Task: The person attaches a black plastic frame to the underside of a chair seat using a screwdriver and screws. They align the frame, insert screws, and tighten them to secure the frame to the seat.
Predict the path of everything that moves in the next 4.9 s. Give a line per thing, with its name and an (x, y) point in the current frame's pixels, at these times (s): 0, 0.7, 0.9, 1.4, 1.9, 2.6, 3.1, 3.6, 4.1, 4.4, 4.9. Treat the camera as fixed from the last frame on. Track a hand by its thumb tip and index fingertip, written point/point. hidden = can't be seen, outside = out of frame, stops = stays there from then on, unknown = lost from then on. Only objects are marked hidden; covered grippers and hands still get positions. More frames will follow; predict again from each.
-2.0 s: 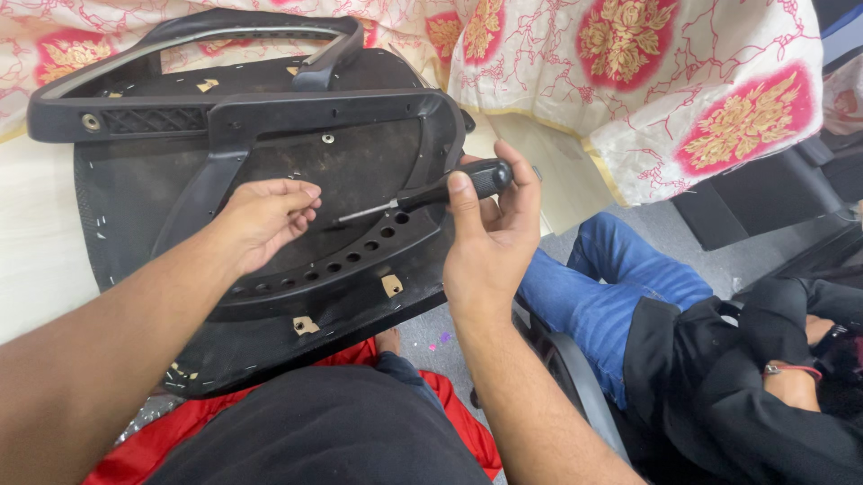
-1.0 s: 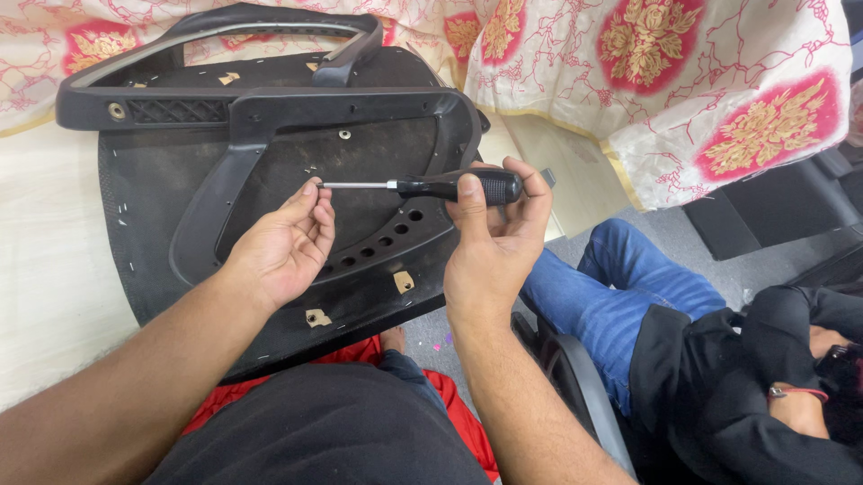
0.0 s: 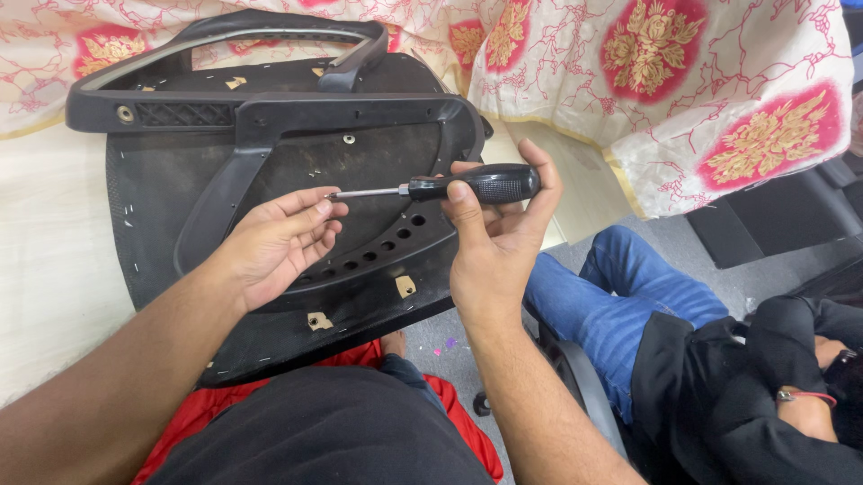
black-handled screwdriver: (440, 187) (382, 182) (378, 183) (366, 183) (363, 193) (368, 197) (371, 199) (358, 202) (349, 197) (337, 193) (339, 196)
black plastic armrest frame with row of holes: (396, 241) (376, 255) (375, 255) (373, 255) (370, 257) (372, 257) (386, 245) (374, 256) (373, 256) (375, 255) (361, 264)
small metal screw: (332, 197) (320, 262) stops
left hand: (324, 207)/(339, 195) (340, 299)/(317, 279) (335, 300)/(316, 281) (336, 301)/(314, 277) (333, 302)/(311, 275) (332, 302)/(310, 279) (335, 301)/(316, 272) stops
right hand: (454, 186)/(522, 144) (368, 183)/(416, 115) (364, 187)/(408, 117) (368, 175)/(396, 91) (369, 168)/(389, 113) (372, 165)/(390, 121) (386, 163)/(392, 114) (362, 154)/(366, 98) (353, 148)/(358, 103) (331, 152)/(331, 99) (321, 142)/(343, 88)

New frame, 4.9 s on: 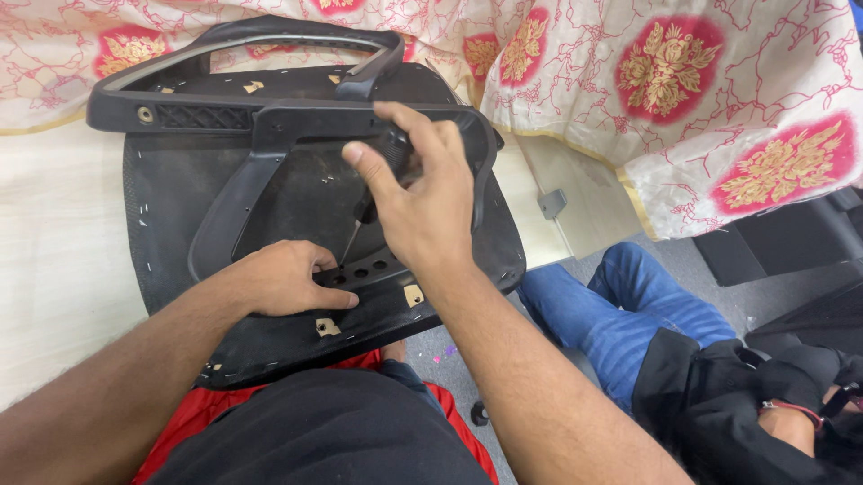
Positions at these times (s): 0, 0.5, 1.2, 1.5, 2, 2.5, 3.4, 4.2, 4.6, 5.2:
black-handled screwdriver: (367, 202) (361, 194) (354, 196) (368, 204) (499, 295) (488, 269) (485, 270) (478, 223) (475, 223) (468, 223)
black plastic armrest frame with row of holes: (376, 268) (389, 258) (372, 266) (371, 270) (405, 248) (409, 242) (435, 195) (464, 176) (460, 175) (456, 178)
left hand: (351, 305)/(326, 270) (350, 303)/(325, 273) (348, 304)/(323, 275) (361, 299)/(328, 267) (244, 186)/(216, 178) (213, 192)/(222, 212) (268, 187)/(276, 196) (313, 182)/(318, 195) (326, 183)/(318, 191) (315, 169)/(311, 183)
right hand: (353, 150)/(377, 98) (351, 154)/(362, 98) (339, 164)/(353, 99) (366, 149)/(403, 104) (465, 229)/(481, 220) (461, 216)/(469, 196) (453, 212)/(469, 189) (452, 216)/(475, 194) (451, 217)/(478, 193) (448, 223)/(479, 200)

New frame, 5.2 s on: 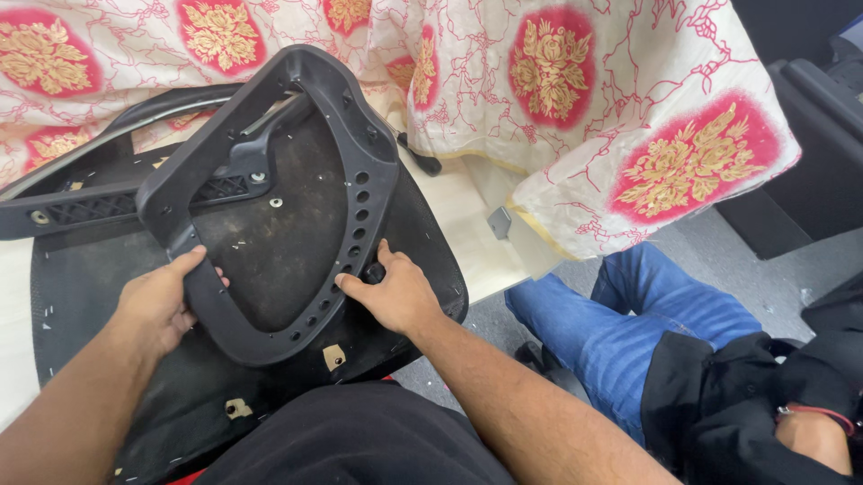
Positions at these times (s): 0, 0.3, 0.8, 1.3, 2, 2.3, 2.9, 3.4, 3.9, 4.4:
black-handled screwdriver: (374, 273) (373, 274) (372, 275) (372, 274) (371, 273) (385, 260) (428, 314) (421, 324) (397, 190) (432, 180)
black plastic armrest frame with row of holes: (360, 224) (357, 223) (358, 224) (358, 225) (356, 223) (358, 205) (357, 220) (325, 174) (278, 153) (260, 142)
left hand: (200, 248)/(207, 259) (187, 234)/(196, 254) (197, 241)/(197, 253) (196, 242)/(196, 247) (195, 233)/(198, 249) (194, 231)/(196, 253) (181, 221)/(192, 240) (162, 277)/(188, 290) (257, 322)/(277, 338) (329, 341)/(335, 357)
right hand: (340, 283)/(391, 242) (338, 282)/(389, 241) (338, 284)/(388, 242) (340, 283)/(390, 242) (337, 281)/(388, 243) (350, 254)/(372, 240) (353, 266)/(384, 293) (351, 270)/(355, 241) (361, 212)/(366, 187) (387, 181)/(408, 172)

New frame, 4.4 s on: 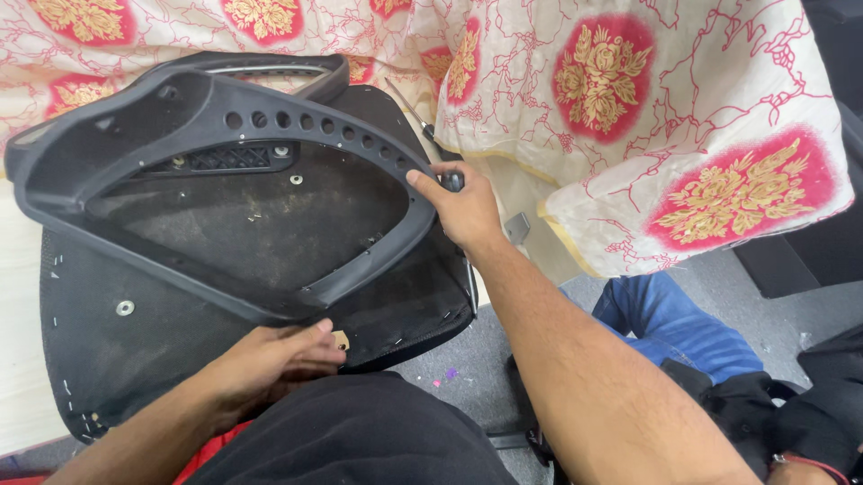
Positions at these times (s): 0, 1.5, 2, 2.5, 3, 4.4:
black-handled screwdriver: (453, 183) (389, 245) (366, 267) (374, 262) (382, 242) (419, 190)
black plastic armrest frame with row of holes: (297, 121) (266, 132) stops
small metal screw: hidden (291, 240) (295, 253) (292, 252) (289, 240) (315, 227)
left hand: (329, 322)/(332, 340) (286, 251)/(293, 239) (282, 261)/(296, 248) (278, 254)/(294, 248) (280, 239)/(296, 235) (307, 229)/(321, 219)
right hand: (410, 177)/(431, 172) (458, 232)/(455, 226) (426, 253)/(445, 239) (434, 243)/(445, 235) (438, 224)/(453, 213) (442, 169)/(526, 130)

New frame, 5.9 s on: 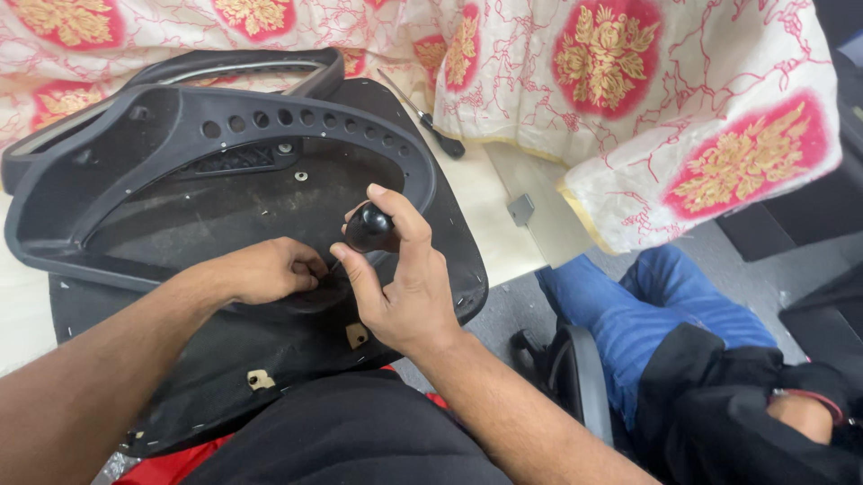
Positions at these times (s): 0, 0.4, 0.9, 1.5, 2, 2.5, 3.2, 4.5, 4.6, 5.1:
black-handled screwdriver: (364, 232) (403, 257) (424, 246) (413, 243) (396, 245) (377, 243) (374, 246) (358, 242) (374, 245) (353, 235)
black plastic armrest frame with row of holes: (272, 119) (278, 113) (291, 118) (287, 117) stops
small metal screw: (321, 279) (318, 282) (360, 259) (357, 255) (355, 254) (352, 256) (350, 260) (348, 258) (349, 257) hidden
left hand: (311, 282)/(321, 274) (332, 274)/(344, 279) (378, 256)/(388, 254) (377, 254)/(386, 252) (379, 254)/(388, 262) (378, 252)/(387, 263) (378, 253)/(387, 259) (378, 252)/(387, 254) (376, 252)/(387, 257) (380, 248)/(384, 261)
right hand: (340, 249)/(379, 188) (378, 265)/(447, 224) (403, 251)/(462, 222) (392, 246)/(444, 216) (379, 254)/(416, 204) (383, 248)/(385, 201) (384, 252)/(381, 197) (369, 245)/(365, 195) (383, 231)/(398, 204) (345, 266)/(350, 210)

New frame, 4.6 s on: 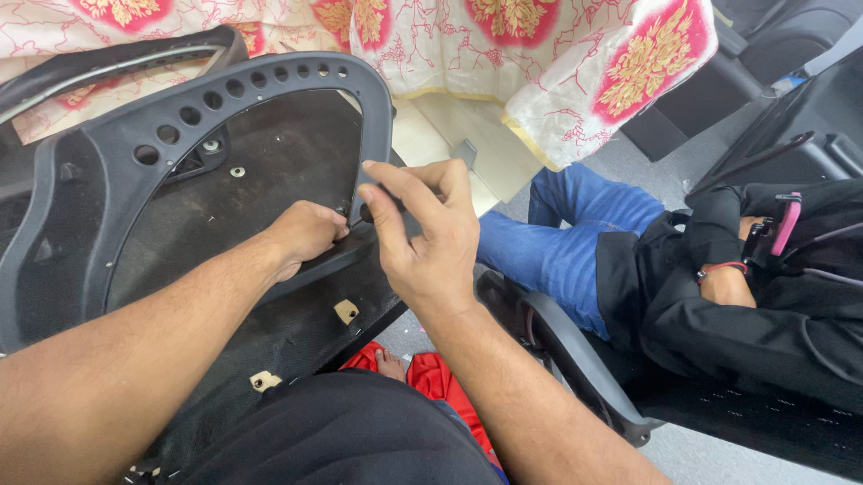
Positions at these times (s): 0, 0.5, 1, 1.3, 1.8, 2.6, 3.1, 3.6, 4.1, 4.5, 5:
black-handled screwdriver: (367, 209) (355, 197) (364, 207) (363, 199) (366, 188) (421, 176) (393, 203) (380, 203) (372, 179) (373, 181) (365, 182)
black plastic armrest frame with row of holes: (201, 108) (203, 107) (200, 104) (202, 104) (201, 102) (189, 103) (174, 147) stops
small metal screw: (348, 226) hidden hidden hidden hidden (287, 299) stops
small metal screw: hidden hidden hidden hidden hidden hidden hidden hidden (261, 236) (279, 237) (271, 230)
left hand: (344, 231)/(356, 234) (347, 225)/(354, 237) (344, 228)/(353, 237) (345, 227)/(352, 238) (342, 229)/(351, 236) (325, 240)/(328, 239) (203, 228)/(195, 213) (201, 217)/(195, 208) (253, 237)/(262, 227) (270, 243)/(281, 230) (267, 236)/(271, 223)
right hand: (372, 193)/(380, 162) (352, 233)/(348, 171) (347, 209)/(345, 173) (355, 216)/(346, 173) (346, 202)/(347, 146) (429, 160)/(466, 112) (397, 182)/(427, 137) (387, 181)/(414, 138) (411, 145)/(433, 118) (410, 142)/(429, 118) (412, 154)/(426, 123)

